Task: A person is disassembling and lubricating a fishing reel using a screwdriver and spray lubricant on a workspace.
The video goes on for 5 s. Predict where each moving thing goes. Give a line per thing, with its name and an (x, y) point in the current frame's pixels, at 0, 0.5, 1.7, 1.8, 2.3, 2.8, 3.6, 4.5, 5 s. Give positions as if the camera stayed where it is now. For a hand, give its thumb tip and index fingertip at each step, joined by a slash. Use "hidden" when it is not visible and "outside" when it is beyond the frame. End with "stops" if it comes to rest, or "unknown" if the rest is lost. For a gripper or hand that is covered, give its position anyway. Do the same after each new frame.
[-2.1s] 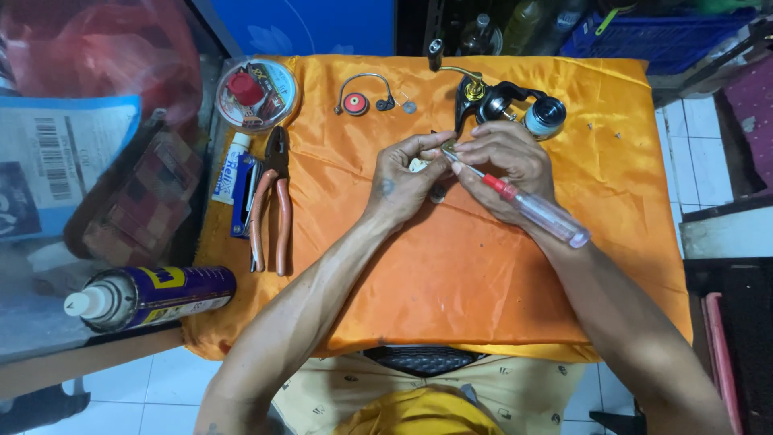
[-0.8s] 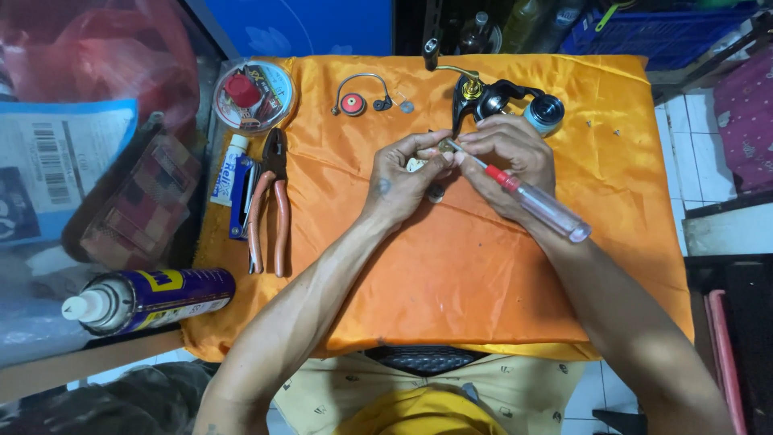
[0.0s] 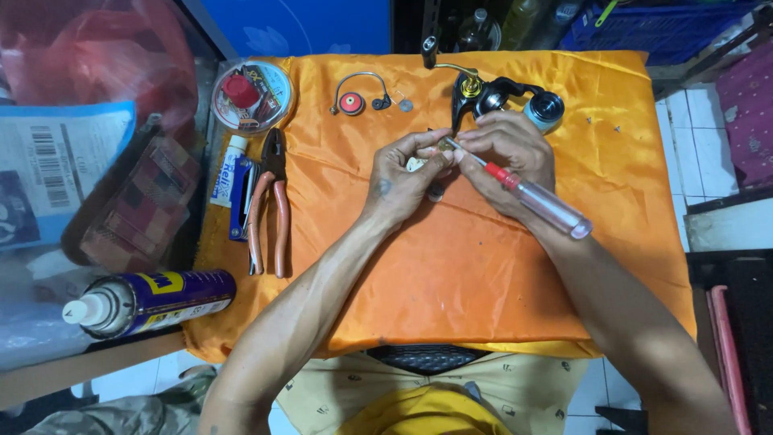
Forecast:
screwdriver with clear and red handle: (521, 188) (525, 191) (521, 193) (515, 198) (521, 192) (521, 188) (523, 185) (524, 205) (435, 229)
small round metal reel gear: (444, 145) (446, 146) (445, 145) (445, 146) (446, 145) (445, 144) (446, 144) (434, 133) (430, 129)
left hand: (452, 153)/(448, 130) (454, 154)/(449, 132) (452, 151)/(448, 130) (450, 152)/(446, 133) (454, 153)/(450, 131) (451, 152)/(447, 131) (454, 154)/(450, 131) (439, 143)/(441, 117) (430, 134)/(437, 119)
right hand: (458, 155)/(462, 147) (461, 159)/(466, 151) (459, 158)/(462, 151) (454, 165)/(459, 159) (456, 161)/(462, 155) (459, 157)/(462, 149) (459, 156)/(463, 151) (467, 154)/(462, 146) (416, 197)/(413, 163)

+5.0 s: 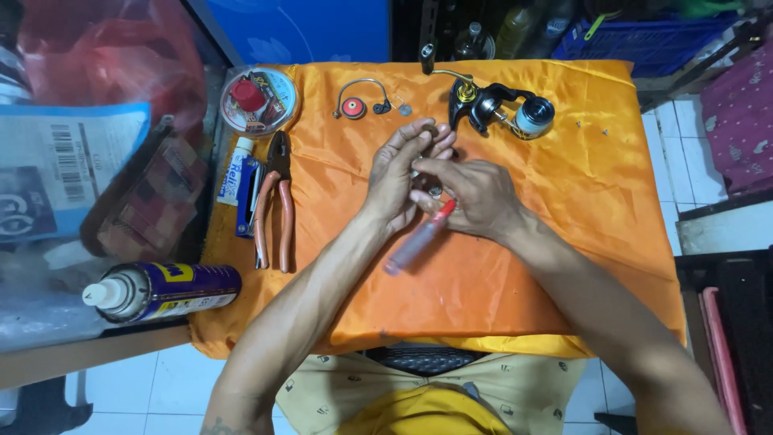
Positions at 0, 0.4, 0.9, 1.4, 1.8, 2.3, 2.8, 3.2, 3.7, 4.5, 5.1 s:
screwdriver with clear and red handle: (435, 224) (437, 209) (454, 188) (469, 196) (457, 186) (484, 165) (490, 138) (489, 128) (493, 114) (493, 125) (494, 124)
small round metal reel gear: (429, 130) (425, 129) (441, 136) hidden hidden hidden hidden hidden (460, 150) hidden hidden
crumpled white tissue: (415, 158) (423, 160) (448, 144) (464, 160) (450, 156) (478, 137) (465, 155) (469, 150) (468, 135) (468, 151) (464, 141)
left hand: (429, 135)/(435, 121) (423, 129)/(429, 120) (436, 141)/(449, 134) (383, 122)/(390, 94) (411, 145)/(434, 108) (414, 133)/(413, 106) (465, 162)/(464, 136) (469, 168)/(461, 132) (456, 153)/(447, 129) (460, 160)/(462, 147) (454, 149)/(451, 139)
right hand: (416, 194)/(414, 162) (429, 174)/(425, 167) (455, 151)/(449, 135) (464, 161)/(454, 152) (450, 167)/(462, 156) (474, 139)/(487, 124) (464, 146)/(472, 138) (457, 145)/(465, 140) (484, 138)/(485, 151) (466, 147)/(471, 134) (459, 148)/(474, 132)

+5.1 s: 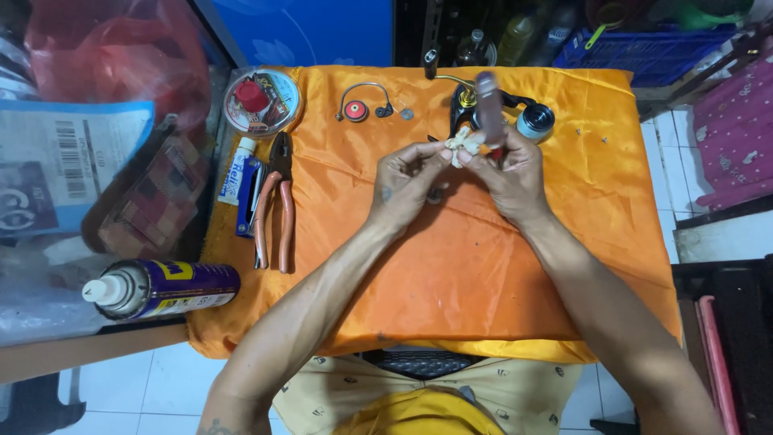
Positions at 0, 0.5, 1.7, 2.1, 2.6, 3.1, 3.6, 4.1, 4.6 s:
screwdriver with clear and red handle: (493, 129) (480, 144) (507, 185) (500, 190) (494, 190) (520, 195) (514, 184) stops
small round metal reel gear: hidden (430, 133) (447, 149) (451, 154) (451, 153) (441, 144) (445, 148) stops
crumpled white tissue: (463, 145) (452, 154) (410, 167) stops
left hand: (453, 153)/(451, 143) (429, 135)/(435, 129) (445, 153)/(440, 131) (441, 154)/(445, 146) (436, 150)/(454, 137) (438, 144)/(438, 125) (445, 155)/(442, 130) (443, 158)/(441, 138) (445, 161)/(445, 141)
right hand: (458, 152)/(473, 136) (455, 157)/(465, 144) (465, 153)/(459, 140) (452, 160)/(452, 142) (452, 159)/(454, 142) (472, 163)/(456, 141) (459, 163)/(460, 149) (452, 168)/(456, 158) (458, 162)/(460, 155)

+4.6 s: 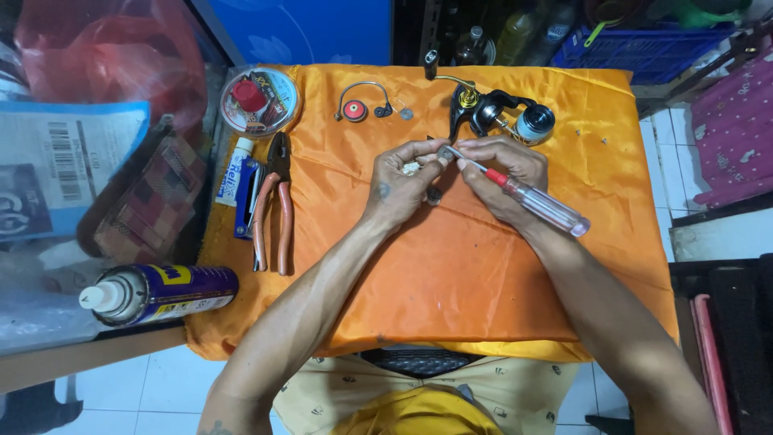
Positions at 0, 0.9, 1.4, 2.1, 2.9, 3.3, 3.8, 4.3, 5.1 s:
screwdriver with clear and red handle: (513, 187) (510, 189) (513, 185) (516, 192) (513, 193) (518, 195) (572, 142) (555, 195) (563, 205)
small round metal reel gear: (446, 153) (443, 155) (445, 156) (443, 154) (444, 150) (444, 152) (440, 148) (431, 142) (458, 146)
left hand: (446, 162)/(446, 141) (445, 162)/(446, 142) (447, 163)/(450, 142) (439, 158)/(439, 143) (449, 158)/(450, 136) (445, 157)/(447, 137) (439, 154)/(441, 138) (434, 149)/(437, 132) (463, 151)/(465, 136)
right hand: (459, 164)/(461, 156) (453, 170)/(453, 163) (455, 164)/(457, 158) (459, 164)/(461, 159) (455, 169)/(458, 161) (460, 163)/(463, 155) (530, 129)/(516, 112) (545, 202)/(553, 184) (141, 360)/(117, 255)

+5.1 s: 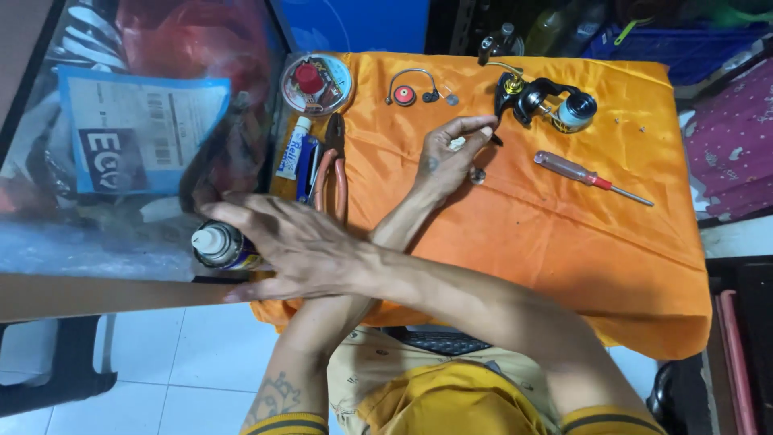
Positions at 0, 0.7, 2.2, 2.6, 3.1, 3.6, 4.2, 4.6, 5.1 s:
small round metal reel gear: (489, 126) hidden (471, 127) stops
crumpled white tissue: (457, 143) (438, 139) stops
blue and yellow lubricant spray can: (236, 248) (499, 120) (528, 163) (528, 163) (528, 163) (529, 167) (526, 161) (531, 158) (523, 161)
left hand: (494, 130)/(495, 116) (464, 130)/(472, 119) (473, 134)/(472, 115) (473, 135)/(472, 118) (473, 135)/(474, 117) (475, 135)/(475, 117) (475, 133)/(474, 117) stops
right hand: (229, 301)/(210, 208) (478, 147)/(474, 53) (492, 166)/(474, 112) (493, 165)/(474, 112) (492, 166)/(473, 112) (496, 173)/(477, 120) (487, 168)/(474, 109) (501, 162)/(483, 105) (491, 164)/(471, 111)

